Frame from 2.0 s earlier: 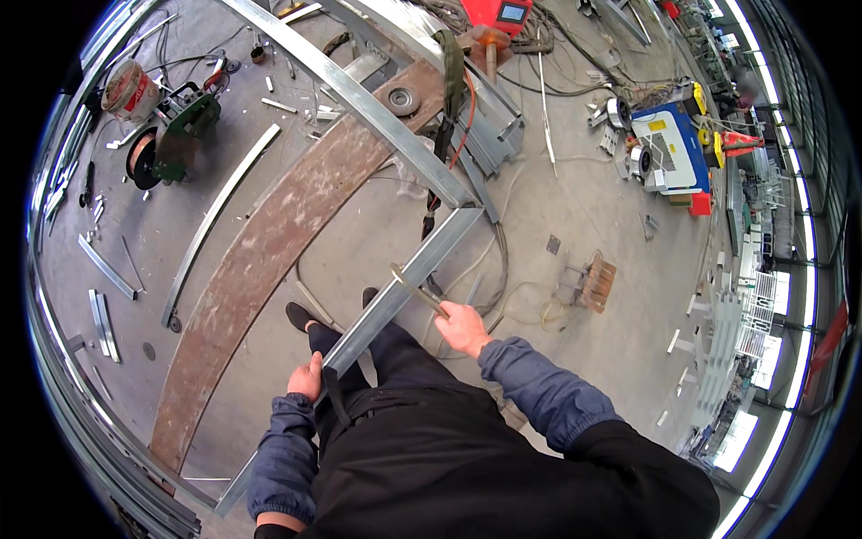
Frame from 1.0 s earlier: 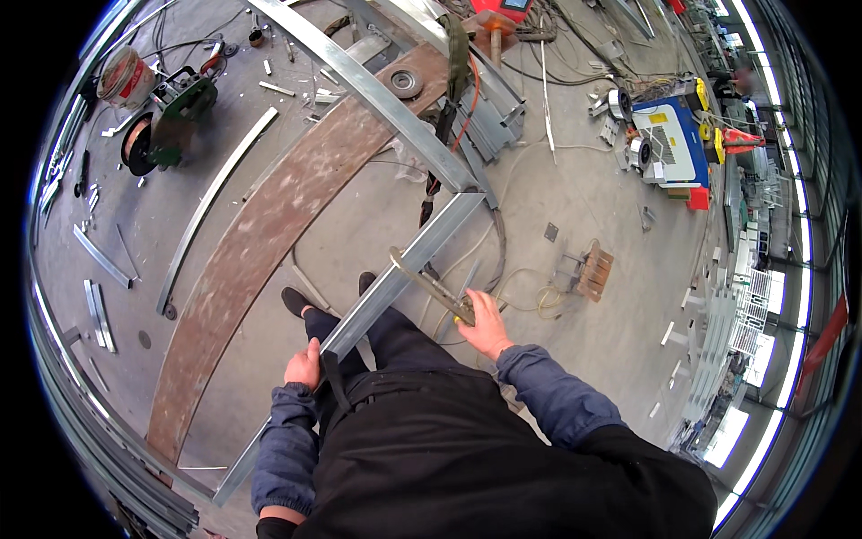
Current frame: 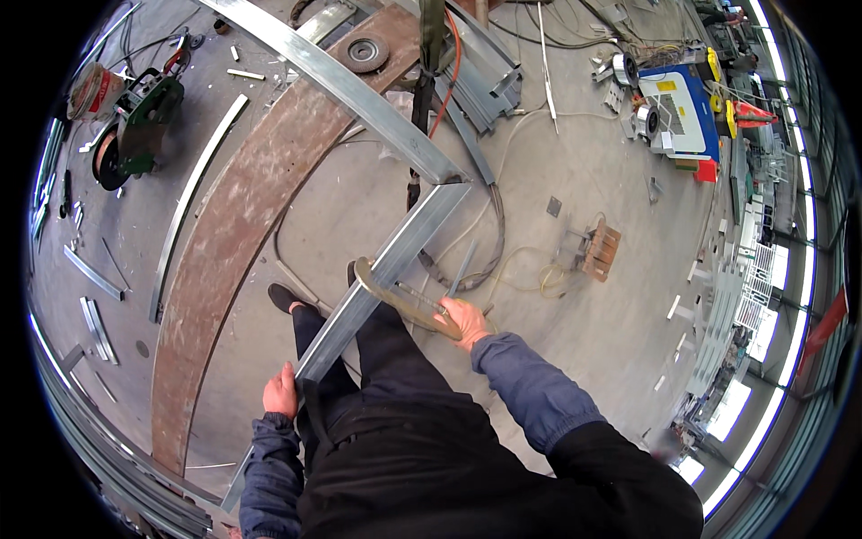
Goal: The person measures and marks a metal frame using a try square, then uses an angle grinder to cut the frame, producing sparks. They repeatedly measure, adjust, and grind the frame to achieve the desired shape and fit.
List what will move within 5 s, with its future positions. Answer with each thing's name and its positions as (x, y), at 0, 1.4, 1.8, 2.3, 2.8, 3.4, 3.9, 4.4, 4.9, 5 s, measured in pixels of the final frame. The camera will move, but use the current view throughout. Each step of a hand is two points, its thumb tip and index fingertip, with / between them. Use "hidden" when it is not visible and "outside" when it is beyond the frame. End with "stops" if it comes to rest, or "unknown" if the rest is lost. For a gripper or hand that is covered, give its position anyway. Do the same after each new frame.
large metal C-clamp: (403, 305) (387, 328) (387, 334) (392, 336) stops
left hand: (289, 367)/(291, 383) (391, 155)/(410, 141) stops
right hand: (435, 316)/(441, 307) (430, 319)/(442, 318) (431, 321)/(444, 319) (435, 323)/(446, 320) (436, 322)/(442, 312) (435, 324)/(443, 318) (438, 325)/(449, 324) (438, 328)/(445, 321) stops

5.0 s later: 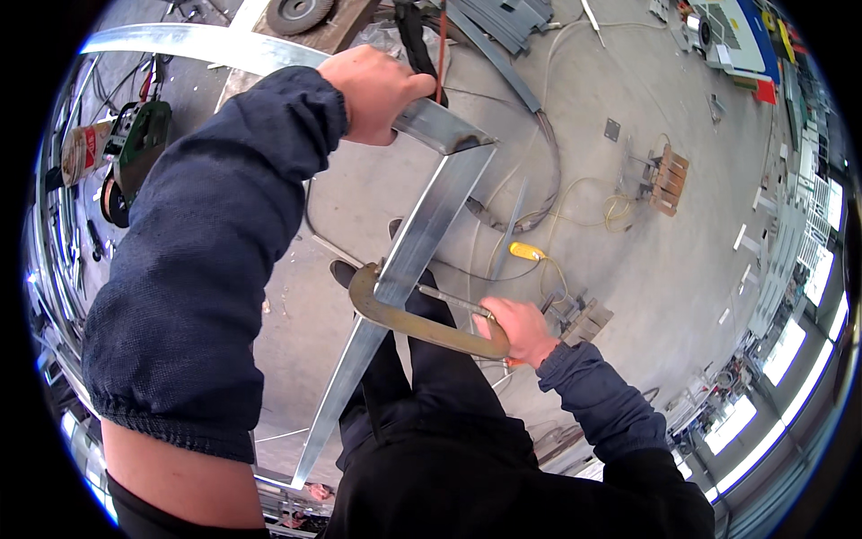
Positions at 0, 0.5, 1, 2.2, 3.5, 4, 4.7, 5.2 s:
large metal C-clamp: (424, 329) (415, 331) (426, 325) (439, 334) (370, 306) (373, 295) stops
left hand: (380, 120)/(405, 93) (339, 217)/(311, 201) (397, 308)/(408, 308) (428, 338)/(429, 332) (353, 227)/(361, 238) (348, 212)/(369, 221) (345, 218)/(364, 225) (352, 218)/(373, 223)
right hand: (478, 323)/(484, 307) (494, 319)/(490, 299) (514, 320)/(511, 309) (512, 330)/(512, 313) (398, 470)/(407, 421) (380, 431)/(395, 413) (426, 431)/(400, 410) (420, 433)/(401, 432)

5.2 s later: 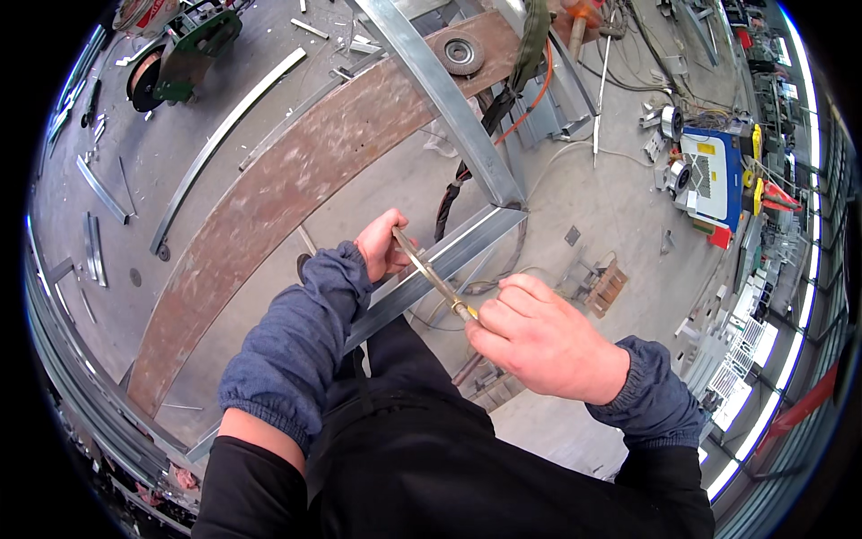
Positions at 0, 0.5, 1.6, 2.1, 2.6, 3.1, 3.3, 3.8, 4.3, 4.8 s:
large metal C-clamp: (432, 275) (429, 274) (436, 281) (420, 273) (451, 299) (455, 306) (456, 309) (456, 316) (452, 301) (448, 274)
left hand: (404, 218)/(409, 230) (399, 220)/(406, 229) (402, 224)/(408, 233) (396, 223)/(404, 231) (384, 322)/(366, 279) (378, 317)/(368, 289) (379, 318)/(370, 291) (381, 320)/(371, 288) (283, 322)/(267, 301) (228, 390)/(219, 383)
right hand: (500, 343)/(494, 338) (474, 333)/(482, 301) (471, 336)/(471, 316) (466, 337)/(456, 330) (458, 325)/(457, 323) (472, 340)/(466, 334) (475, 343)/(470, 339) (473, 342)/(467, 334) (470, 312)/(462, 282) (481, 279)/(459, 258)

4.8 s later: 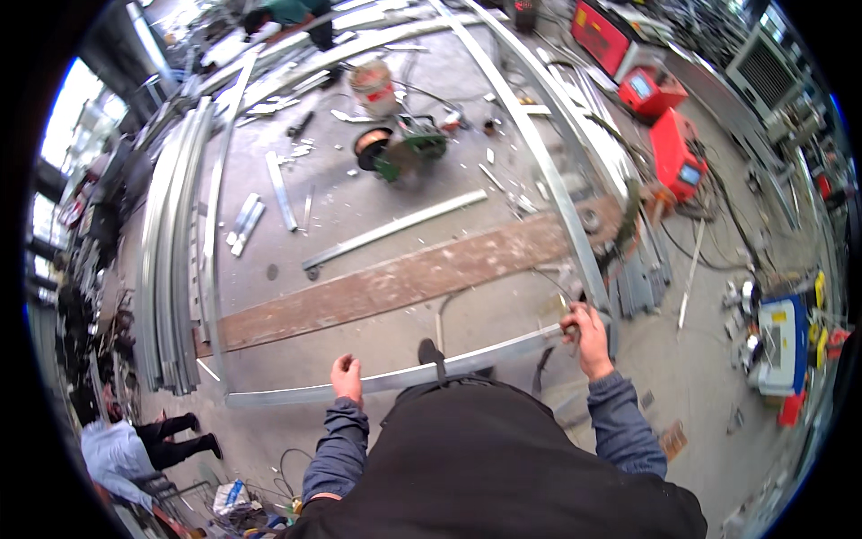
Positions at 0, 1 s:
left hand: (359, 358)/(353, 352) outside
right hand: (583, 311)/(574, 307) (597, 340)/(584, 351)

